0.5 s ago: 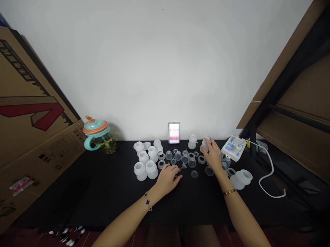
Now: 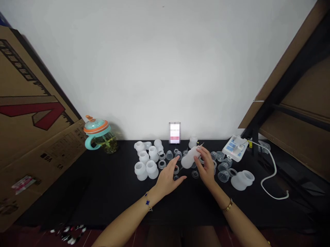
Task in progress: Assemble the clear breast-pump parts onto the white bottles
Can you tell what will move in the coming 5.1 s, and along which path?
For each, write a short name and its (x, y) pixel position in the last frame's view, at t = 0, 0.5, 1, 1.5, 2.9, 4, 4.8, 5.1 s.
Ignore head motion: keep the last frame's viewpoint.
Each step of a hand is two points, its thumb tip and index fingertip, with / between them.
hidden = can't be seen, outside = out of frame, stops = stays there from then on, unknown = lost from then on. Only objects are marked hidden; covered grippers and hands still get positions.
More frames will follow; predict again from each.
white bottle with nipple: (191, 157) (181, 168) (181, 167) (178, 165) (179, 166) stops
clear dome cap: hidden hidden hidden (192, 161) (199, 152) (196, 152) (191, 157) (191, 157)
right hand: (197, 157)/(195, 150) (187, 162)/(190, 150) (188, 162)/(189, 151) (193, 159)/(193, 154) (200, 150)/(197, 149) (198, 152)/(196, 149) (193, 156)/(190, 154) (192, 157)/(190, 154)

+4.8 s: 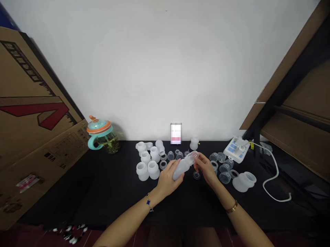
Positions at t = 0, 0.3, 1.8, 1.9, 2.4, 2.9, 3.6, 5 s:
white bottle with nipple: (182, 168) (182, 168) (180, 168) (180, 168) (180, 167) (180, 168) (180, 169) (179, 176)
left hand: (182, 173)/(181, 159) (181, 173)/(181, 159) (182, 173)/(182, 160) (182, 173)/(182, 161) (181, 172)/(181, 160) (181, 173)/(181, 161) (182, 174)/(182, 163) (178, 169)/(183, 168)
right hand: (194, 157)/(191, 155) (193, 158)/(191, 155) (192, 161)/(190, 155) (192, 161)/(190, 156) (188, 165)/(192, 150) (189, 165)/(193, 152) (190, 166)/(192, 154) (191, 169)/(194, 153)

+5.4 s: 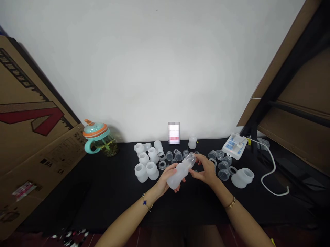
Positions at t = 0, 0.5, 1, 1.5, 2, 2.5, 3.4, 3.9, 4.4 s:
white bottle with nipple: (178, 176) (178, 175) (179, 170) (180, 170) (179, 170) (179, 168) (180, 170) (178, 168) (178, 171)
left hand: (177, 167)/(183, 169) (178, 169)/(183, 169) (181, 175)/(178, 161) (181, 175)/(179, 162) (181, 175)/(179, 162) (177, 170)/(178, 160) (178, 172)/(180, 161) (180, 170)/(179, 162) (181, 171)/(181, 163)
right hand: (190, 168)/(193, 155) (190, 168)/(193, 155) (187, 165)/(192, 152) (189, 165)/(193, 155) (189, 165)/(193, 155) (187, 161)/(191, 155) (187, 162)/(192, 161) stops

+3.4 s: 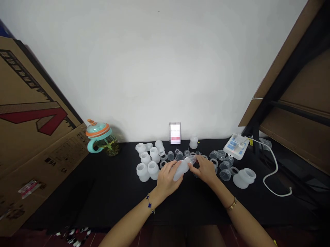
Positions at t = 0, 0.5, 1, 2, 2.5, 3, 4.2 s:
white bottle with nipple: (181, 169) (179, 167) (180, 171) (186, 166) (186, 166) (187, 165) (208, 147)
clear dome cap: (191, 160) (189, 157) (189, 159) (190, 150) (188, 150) (191, 149) (210, 143)
left hand: (179, 172)/(182, 161) (181, 170)/(180, 162) (182, 171)/(182, 163) (188, 182)/(182, 156) (189, 182)/(183, 156) (189, 182)/(183, 158) (184, 176)/(185, 165)
right hand: (189, 162)/(193, 161) (188, 164)/(190, 152) (189, 164)/(191, 155) (190, 162)/(185, 154) (190, 162)/(184, 153) (188, 164)/(185, 155) (206, 146)/(211, 139)

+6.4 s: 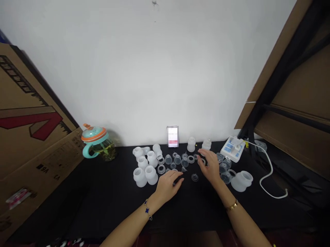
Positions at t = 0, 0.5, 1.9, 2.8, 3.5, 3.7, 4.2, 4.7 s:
translucent screw collar ring: (191, 159) (191, 159) (191, 159) (193, 159) (178, 170) stops
left hand: (182, 178)/(183, 175) (175, 186)/(178, 186) (181, 185)/(184, 179) (184, 186)/(185, 179) (176, 173)/(176, 160) (176, 174)/(178, 161) (178, 172)/(177, 162) (178, 172)/(177, 161)
right hand: (199, 156)/(197, 152) (178, 187)/(181, 191) (195, 159)/(192, 158) (193, 161)/(192, 161) (182, 174)/(178, 175) (181, 174)/(178, 174) (183, 172)/(178, 164) (179, 174)/(177, 166)

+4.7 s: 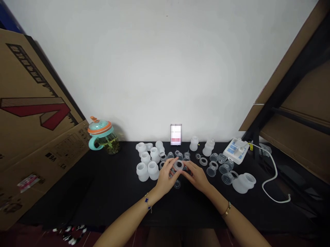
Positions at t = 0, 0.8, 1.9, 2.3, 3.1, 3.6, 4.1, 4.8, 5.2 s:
clear silicone nipple: (177, 185) (177, 185) (177, 185) (177, 183) (187, 163) (190, 159) (189, 160) stops
right hand: (181, 171)/(180, 163) (183, 169)/(181, 161) (182, 171)/(181, 160) (177, 188)/(175, 180) (188, 162)/(187, 159) (190, 161)/(189, 157) (189, 162)/(188, 157) (189, 162)/(188, 159) (187, 163)/(187, 160)

